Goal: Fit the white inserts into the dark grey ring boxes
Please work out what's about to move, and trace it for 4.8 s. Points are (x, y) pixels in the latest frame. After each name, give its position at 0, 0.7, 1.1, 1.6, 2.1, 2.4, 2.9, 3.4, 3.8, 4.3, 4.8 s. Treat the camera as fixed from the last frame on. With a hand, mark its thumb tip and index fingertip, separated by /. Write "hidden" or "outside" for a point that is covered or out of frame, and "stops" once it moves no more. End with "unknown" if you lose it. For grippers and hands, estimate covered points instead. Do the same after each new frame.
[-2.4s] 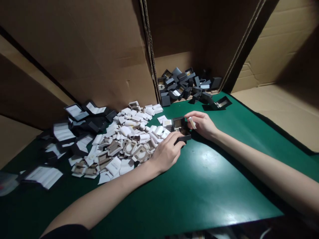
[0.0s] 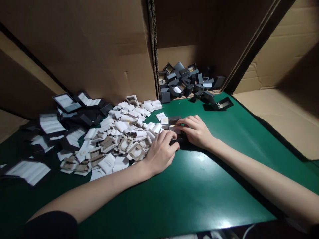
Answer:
dark grey ring box: (176, 129) (176, 128) (176, 127) (176, 126) (175, 124) (175, 124) (174, 123) (174, 123) (175, 122) (183, 119) (182, 118)
left hand: (172, 148)/(177, 150) (174, 150)/(178, 149) (174, 149)/(175, 149) (174, 149)/(175, 149) (173, 149)/(175, 148) (173, 149)/(176, 149) (173, 149)/(177, 148) (174, 149)/(177, 148) (172, 143)/(177, 137) (158, 135)/(161, 127) (173, 140)/(174, 125)
right hand: (183, 128)/(176, 130) (184, 131)/(175, 133) (180, 132)/(174, 131) (180, 131)/(174, 131) (178, 130)/(178, 134) (177, 132)/(175, 133) (177, 132)/(174, 133) (177, 133)/(173, 132) (182, 129)/(175, 130) (189, 123)/(180, 124) (175, 140)/(171, 133)

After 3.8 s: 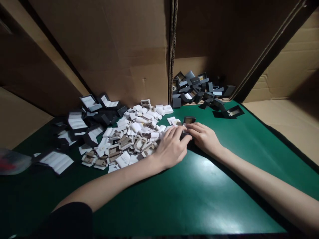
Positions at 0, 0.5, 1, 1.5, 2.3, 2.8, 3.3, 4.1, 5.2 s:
dark grey ring box: (189, 125) (196, 122) (198, 121) (198, 121) (198, 121) (198, 121) (196, 120) (192, 126) (190, 128)
white ring insert: hidden hidden (179, 134) (192, 135) (185, 135) (194, 129) (198, 125) (193, 130) (186, 138)
left hand: (185, 144)/(190, 139) (170, 136)/(174, 129) (186, 141)/(187, 128) (188, 152)/(197, 127) (182, 139)/(188, 128) (185, 142)/(187, 130) (187, 149)/(188, 138) (186, 149)/(187, 142) (185, 140)/(187, 133)
right hand: (193, 133)/(186, 133) (200, 127)/(191, 128) (188, 142)/(185, 134) (197, 133)/(190, 131) (189, 145)/(187, 131) (195, 136)/(195, 127) (200, 129)/(197, 122) (194, 136)/(192, 128) (194, 136)/(186, 135)

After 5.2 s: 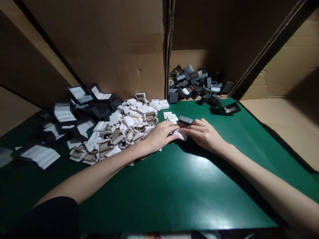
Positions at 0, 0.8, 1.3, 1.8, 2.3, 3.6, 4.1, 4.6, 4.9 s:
dark grey ring box: (184, 124) (182, 129) (185, 127) (183, 131) (184, 129) stops
white ring insert: (180, 135) (177, 136) (179, 136) (181, 136) (181, 137) hidden (187, 137) (183, 136) (183, 138)
left hand: (180, 137)/(181, 130) (177, 139)/(177, 135) (176, 137)/(177, 139) (182, 141)/(178, 143) (183, 151)/(183, 144) (184, 153)/(189, 145) (184, 153)/(188, 144) (184, 153)/(187, 144) (183, 154)/(184, 146)
right hand: (189, 133)/(180, 131) (185, 137)/(183, 138) (183, 136)/(184, 138) (186, 140)/(185, 140) (189, 138)/(189, 139) (188, 127)/(187, 129) (189, 130)/(189, 130) (189, 129)/(185, 130) (189, 131)/(182, 131)

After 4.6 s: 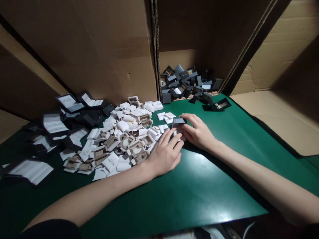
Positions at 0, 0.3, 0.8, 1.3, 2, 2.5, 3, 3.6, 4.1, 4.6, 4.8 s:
dark grey ring box: (179, 127) (178, 128) (181, 132) (180, 132) (176, 132) (176, 131) (177, 131) (177, 131) (182, 139) (181, 138) (181, 137)
white ring insert: (178, 136) (179, 138) (181, 139) (180, 139) (177, 136) (178, 136) (178, 136) (178, 137) (183, 141) stops
flat white lid insert: (170, 116) (170, 116) (170, 116) (181, 114) (185, 124) (188, 117) (190, 118) (187, 119) (180, 130) stops
left hand: (180, 153)/(183, 144) (180, 153)/(180, 145) (178, 152)/(183, 148) (177, 149)/(185, 140) (174, 147)/(183, 135) (174, 147)/(183, 135) (174, 147)/(182, 135) (174, 146)/(183, 135) (177, 146)/(187, 141) stops
right hand: (183, 128)/(180, 129) (183, 131)/(177, 131) (184, 122)/(176, 111) (186, 122)/(179, 119) (191, 115)/(187, 113) (190, 117)/(188, 109) (192, 115)/(194, 112) (191, 118)/(193, 117) (185, 127)/(185, 126) (183, 127)/(182, 126) (181, 127)/(178, 122)

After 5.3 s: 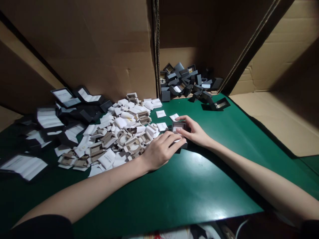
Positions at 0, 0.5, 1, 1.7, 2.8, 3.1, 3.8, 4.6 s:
dark grey ring box: (180, 134) (181, 135) (182, 138) (170, 144) (58, 92) stops
white ring insert: (180, 141) (181, 142) (181, 143) (167, 153) hidden hidden (55, 96) (55, 96)
dark grey ring box: (219, 104) (219, 104) (219, 104) (219, 104) (219, 104) (219, 104) (228, 100) (189, 109)
left hand: (175, 146)/(186, 141) (176, 146)/(187, 142) (179, 151)/(187, 144) (166, 138)/(170, 134) (57, 93)/(53, 78) (13, 67)/(12, 49) (166, 159)/(172, 148) (173, 149)/(174, 135)
right hand: (177, 130)/(176, 122) (177, 131)/(174, 125) (180, 132)/(176, 125) (180, 145)/(178, 131) (177, 141)/(172, 140) (177, 142)/(173, 142) (206, 105)/(209, 94) (186, 125)/(177, 124)

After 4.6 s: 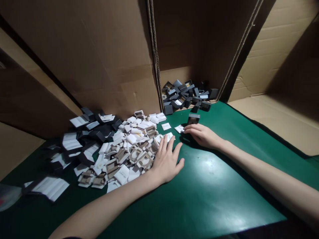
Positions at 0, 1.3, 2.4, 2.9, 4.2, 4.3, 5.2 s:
white ring insert: hidden (180, 148) (180, 148) (180, 148) (178, 149) (178, 149) (184, 141)
left hand: (183, 159)/(182, 145) (180, 155)/(180, 139) (171, 138)/(173, 133) (154, 134)/(155, 116) (177, 152)/(175, 148) (178, 156)/(178, 148) (184, 143)/(181, 138)
right hand: (192, 134)/(184, 134) (196, 134)/(190, 139) (188, 148)/(191, 149) (194, 135)/(201, 143) (184, 150)/(185, 150) (185, 151)/(185, 151) (187, 147)/(186, 139)

